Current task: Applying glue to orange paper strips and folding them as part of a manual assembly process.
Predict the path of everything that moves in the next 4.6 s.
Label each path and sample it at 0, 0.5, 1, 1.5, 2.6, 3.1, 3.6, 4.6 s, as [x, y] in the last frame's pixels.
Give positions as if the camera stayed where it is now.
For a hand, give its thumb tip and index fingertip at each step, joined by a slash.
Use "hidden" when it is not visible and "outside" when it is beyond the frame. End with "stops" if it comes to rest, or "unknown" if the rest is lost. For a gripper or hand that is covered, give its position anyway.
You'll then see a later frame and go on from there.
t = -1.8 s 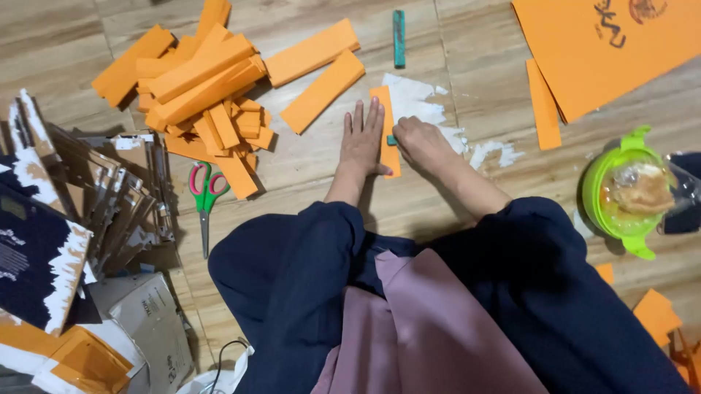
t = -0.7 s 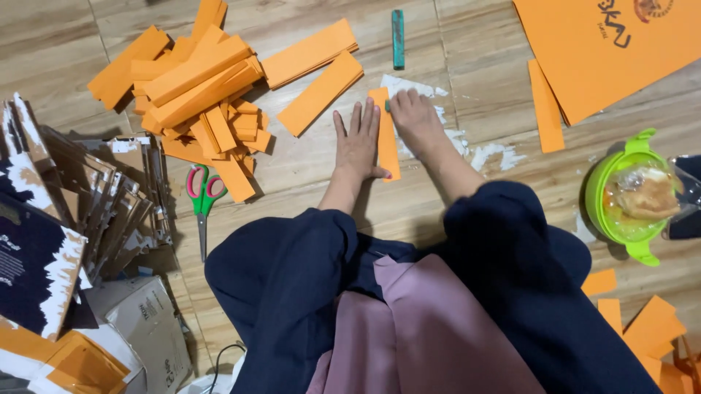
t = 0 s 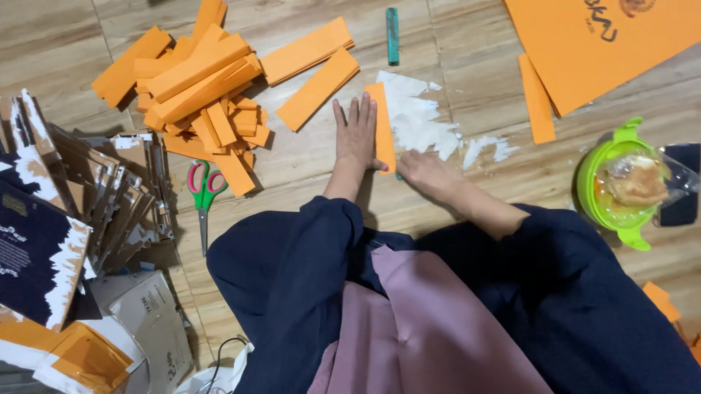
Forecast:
teal rectangular creasing tool: [400, 175] [466, 132] [466, 129] [465, 125] [461, 127] [458, 127] [468, 138] [468, 138]
orange paper strip: [382, 128] [375, 142] [203, 69] stops
orange paper strip: [318, 89] [318, 89] [318, 89] [318, 89] [327, 84] [327, 83] [380, 148] [373, 144]
left hand: [386, 167]/[373, 103] [369, 146]/[369, 147] [286, 120]/[279, 111] [310, 118]/[306, 110] [301, 111]/[303, 113] [295, 106]/[299, 104] [353, 159]/[312, 123] [344, 149]/[344, 143]
right hand: [409, 174]/[404, 168] [469, 143]/[477, 132] [469, 140]/[474, 126] [463, 136]/[470, 122] [459, 135]/[466, 122] [451, 125]/[463, 116] [403, 142]/[405, 130] [378, 155]/[373, 132]

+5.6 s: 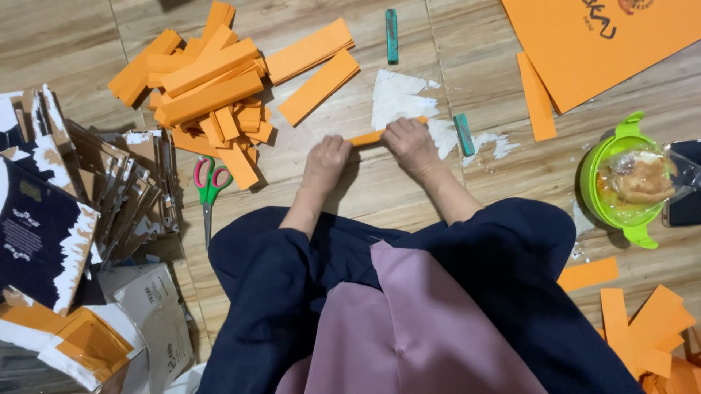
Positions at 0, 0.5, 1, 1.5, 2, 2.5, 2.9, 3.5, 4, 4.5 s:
left hand: [352, 144]/[346, 150] [353, 156]/[348, 159] [343, 147]/[342, 149] [344, 151]/[337, 150] [403, 169]/[389, 126] [403, 168]/[394, 127] [405, 167]/[394, 126] [398, 171]/[393, 127] [358, 159]/[353, 131] [350, 154]/[347, 154]
right hand: [376, 136]/[389, 138] [377, 142]/[382, 144] [374, 138]/[378, 137] [375, 139]/[379, 135] [386, 130]/[388, 131] [404, 126]/[408, 125] [413, 124]/[415, 122] [396, 132]/[404, 112] [379, 166]/[394, 128] [381, 165]/[398, 127]

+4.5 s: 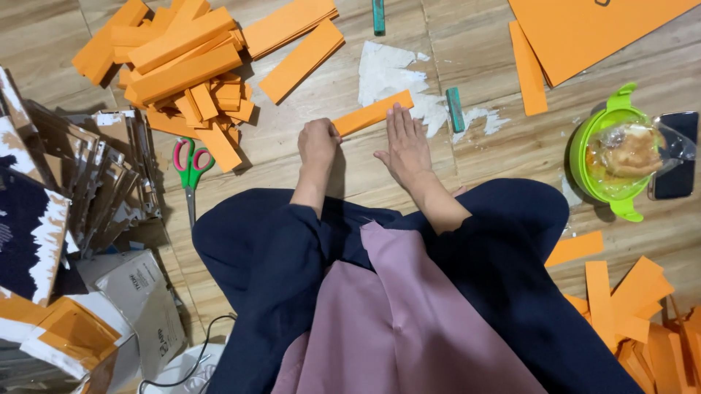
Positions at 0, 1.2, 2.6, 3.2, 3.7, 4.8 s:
teal rectangular creasing tool: [455, 111] [455, 111] [423, 101] [367, 89] [368, 83] [375, 122]
left hand: [341, 140]/[338, 140] [358, 132]/[362, 121] [377, 147]/[371, 86] [375, 151]/[361, 87] stops
right hand: [374, 153]/[391, 112] [398, 135]/[401, 112] [425, 112]/[427, 104] [375, 89]/[372, 82] [372, 88]/[376, 81] [381, 120]/[379, 119]

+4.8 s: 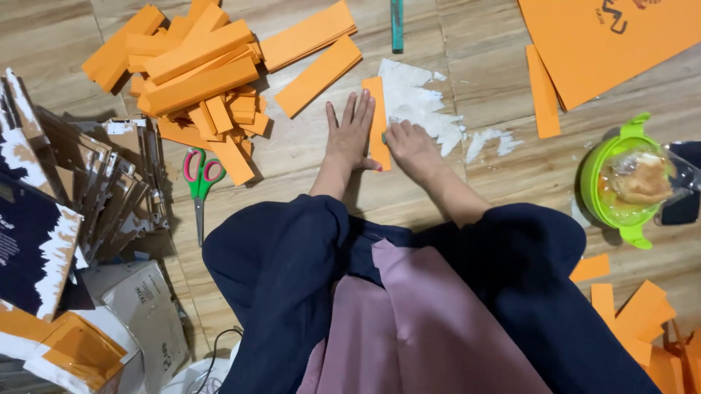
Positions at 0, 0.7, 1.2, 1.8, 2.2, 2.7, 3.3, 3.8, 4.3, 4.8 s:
teal rectangular creasing tool: [386, 138] [409, 102] [470, 111] [480, 125] stops
orange paper strip: [378, 124] [375, 146] [258, 60] [198, 83] stops
orange paper strip: [318, 77] [318, 77] [318, 77] [318, 77] [326, 74] [320, 73] [320, 72] [372, 152] [372, 146] [382, 137]
left hand: [380, 168]/[371, 100] [368, 125]/[372, 119] [251, 72]/[249, 46] [296, 100]/[299, 98] [302, 111]/[296, 99] [299, 110]/[296, 98] [297, 106]/[294, 96] [355, 147]/[357, 148] [350, 144]/[347, 146] [355, 154]/[351, 157]
right hand: [392, 137]/[390, 135] [417, 106]/[418, 102] [471, 116]/[478, 115] [411, 143]/[412, 123] [410, 138]/[411, 122] [412, 137]/[411, 122] [413, 136]/[412, 122] [383, 146]/[378, 142] [380, 140]/[388, 140] [378, 142]/[383, 145]

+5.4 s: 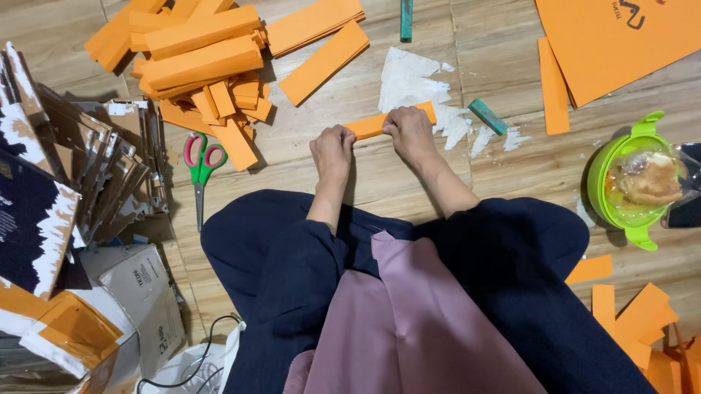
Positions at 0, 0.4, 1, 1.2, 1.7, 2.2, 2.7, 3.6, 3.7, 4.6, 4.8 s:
left hand: [354, 137]/[351, 142] [352, 136]/[345, 138] [411, 167]/[404, 128] [415, 172]/[410, 131] unknown
right hand: [381, 129]/[387, 129] [381, 129]/[386, 130] [393, 124]/[400, 123] [411, 130]/[416, 127] [431, 120]/[433, 119] [435, 115]/[434, 119] [409, 124]/[410, 104] [402, 153]/[435, 117] [403, 150]/[434, 115] [397, 147]/[398, 161] [450, 119]/[469, 103]

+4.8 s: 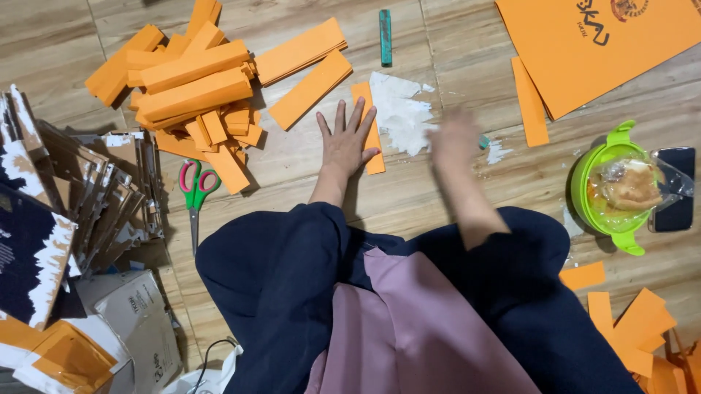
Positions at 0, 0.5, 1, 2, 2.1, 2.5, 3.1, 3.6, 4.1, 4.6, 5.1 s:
teal rectangular creasing tool: [481, 141] [380, 153] [362, 70] [386, 165] [388, 163] [379, 167] [361, 65] [392, 179] [432, 165] [472, 152] [472, 152]
orange paper strip: [370, 128] [371, 130] [371, 132] [370, 127] [370, 127] [370, 126] [370, 129] [374, 128] [367, 138] [205, 86] [205, 86]
left hand: [380, 150]/[375, 110] [380, 166]/[366, 104] [378, 169]/[362, 106] [376, 168]/[362, 102] [376, 168]/[363, 102] [374, 169]/[363, 102] [374, 172]/[360, 102] [377, 169]/[372, 104] [352, 147]/[353, 146] [290, 104]/[281, 89] [290, 110]/[295, 109]
right hand: [430, 132]/[447, 116] [389, 152]/[391, 151] [376, 73]/[374, 72] [390, 169]/[394, 164] [394, 168]/[394, 158] [384, 167]/[387, 164] [367, 70]/[369, 65] [400, 173]/[395, 171] [454, 146]/[465, 125] [389, 165]/[397, 128] [383, 159]/[387, 122]

